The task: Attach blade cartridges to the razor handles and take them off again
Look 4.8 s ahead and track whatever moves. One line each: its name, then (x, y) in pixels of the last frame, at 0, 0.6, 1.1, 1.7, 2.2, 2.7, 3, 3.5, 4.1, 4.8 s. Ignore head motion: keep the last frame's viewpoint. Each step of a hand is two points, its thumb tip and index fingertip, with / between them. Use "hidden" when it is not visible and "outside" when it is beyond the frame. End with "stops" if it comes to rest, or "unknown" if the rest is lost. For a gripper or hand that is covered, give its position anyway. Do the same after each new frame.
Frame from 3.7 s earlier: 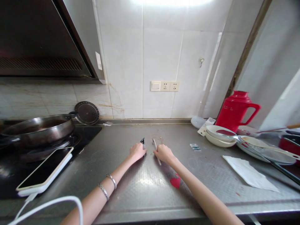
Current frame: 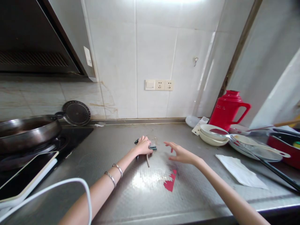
black and silver razor handle: (137, 156) (137, 156) (137, 156) (137, 149) (140, 151) (140, 153) (140, 153) (140, 153) (140, 154) (133, 144)
dark razor blade cartridge: (136, 141) (136, 141) (136, 141) (137, 142) (139, 143) (138, 143) (138, 143) (138, 143) (139, 143) (136, 134)
left hand: (152, 152)/(151, 145) (141, 140)/(140, 140) (124, 143)/(123, 148) (139, 149)/(136, 151) (140, 151)/(138, 152) (123, 140)/(121, 144) (117, 142)/(116, 145) (117, 142)/(116, 145) (141, 147)/(136, 149) (135, 138)/(135, 140)
right hand: (170, 159)/(164, 143) (168, 144)/(169, 145) (165, 141)/(167, 146) stops

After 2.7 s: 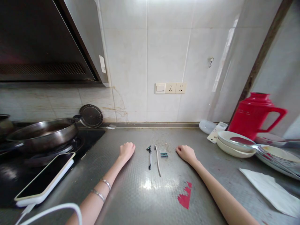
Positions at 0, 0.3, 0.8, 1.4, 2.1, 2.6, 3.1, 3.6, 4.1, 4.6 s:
black and silver razor handle: (150, 159) (150, 159) (150, 159) (150, 159) (143, 149) (143, 149) (143, 150) (147, 144) (151, 145) (149, 144)
dark razor blade cartridge: (149, 148) (149, 148) (149, 148) (149, 148) (146, 138) (145, 141) (145, 142) (149, 137) (153, 139) (151, 138)
left hand: (134, 145)/(132, 149) (127, 146)/(127, 149) (127, 146)/(127, 149) (152, 153)/(146, 154) (146, 143)/(146, 145) (144, 141)/(145, 149) (145, 142)/(145, 149) (148, 140)/(148, 149) (151, 142)/(151, 152) (149, 142)/(149, 151)
right hand: (178, 148)/(179, 153) (178, 148)/(179, 153) (178, 148)/(179, 153) (178, 148)/(180, 153) (178, 148)/(180, 153) (178, 148)/(180, 153) (178, 148)/(180, 153) (168, 138)/(166, 141) (155, 140)/(153, 140) (154, 138)/(152, 139)

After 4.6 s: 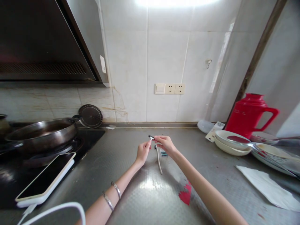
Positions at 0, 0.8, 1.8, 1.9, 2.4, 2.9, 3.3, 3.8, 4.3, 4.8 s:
white toothbrush: (158, 160) (158, 160) (158, 160) (158, 160) (158, 160) (158, 158) (161, 146) (166, 139) (164, 142) (166, 140)
dark razor blade cartridge: (151, 137) (152, 137) (151, 141) (150, 142) (150, 145) (150, 145) (150, 145) hidden hidden hidden
right hand: (155, 137)/(153, 138) (156, 138)/(153, 138) (153, 141)/(152, 139) (152, 142)/(150, 140) (154, 143)/(152, 140) (157, 158)/(160, 159) (163, 148)/(164, 154) (169, 140)/(165, 139) stops

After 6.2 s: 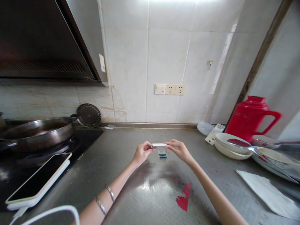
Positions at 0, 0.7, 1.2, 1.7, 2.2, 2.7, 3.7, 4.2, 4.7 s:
white toothbrush: (164, 145) (167, 140) (162, 146) (164, 148) (160, 151) (159, 157) (162, 153) (159, 153) (158, 156)
left hand: (155, 150)/(152, 150) (153, 145)/(150, 146) (149, 144)/(152, 146) (150, 145)/(152, 146) (151, 146)/(153, 145) (157, 151)/(157, 148) (158, 152)/(157, 150) (157, 150)/(155, 148) (152, 145)/(151, 143)
right hand: (168, 146)/(164, 143) (170, 142)/(167, 140) (161, 150)/(159, 143) (162, 158)/(162, 147) (160, 160)/(160, 149) (158, 164)/(159, 154) (159, 164)/(163, 152) (158, 163)/(161, 151) (159, 167)/(159, 155)

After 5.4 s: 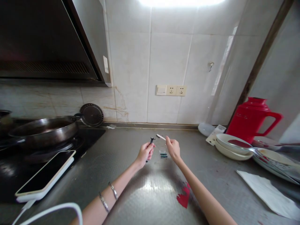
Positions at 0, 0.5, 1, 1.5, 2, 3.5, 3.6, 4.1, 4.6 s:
white toothbrush: (165, 139) (164, 142) (165, 144) (167, 141) (166, 143) (167, 143) (169, 139) (160, 149) (156, 158)
left hand: (154, 143)/(155, 148) (156, 144)/(156, 150) (155, 144)/(156, 150) (156, 147)/(151, 153) (156, 147)/(149, 154) (158, 147)/(151, 155) (158, 147)/(151, 154) (156, 145)/(155, 149) (157, 146)/(155, 149)
right hand: (167, 137)/(168, 148) (166, 140)/(169, 149) (165, 140)/(169, 149) (169, 138)/(171, 147) (168, 139)/(174, 149) (168, 139)/(172, 148) (170, 137)/(171, 146) (158, 149)/(157, 154) (157, 155)/(158, 164)

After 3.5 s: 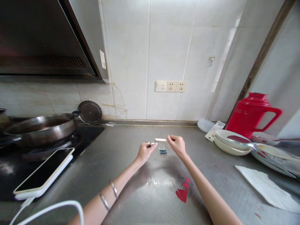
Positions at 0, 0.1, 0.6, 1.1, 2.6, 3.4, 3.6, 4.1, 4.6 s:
black and silver razor handle: (150, 145) (151, 144) (150, 145) (151, 145) (154, 146) (150, 150) (149, 150) (151, 152) (151, 153)
white toothbrush: (166, 140) (168, 135) (159, 145) (155, 154) (161, 152) (158, 140) (164, 141) (160, 141) (163, 143)
left hand: (158, 144)/(150, 152) (158, 144)/(150, 151) (155, 141)/(154, 145) (156, 142)/(155, 146) (159, 144)/(156, 147) (155, 144)/(155, 147) (154, 143)/(154, 147) (155, 144)/(155, 148) (155, 145)/(155, 149)
right hand: (167, 136)/(171, 145) (169, 133)/(171, 143) (158, 146)/(157, 150) (156, 152)/(157, 161) (160, 153)/(162, 164) (159, 138)/(163, 146) (163, 138)/(166, 146) (161, 139)/(163, 147) (161, 141)/(164, 148)

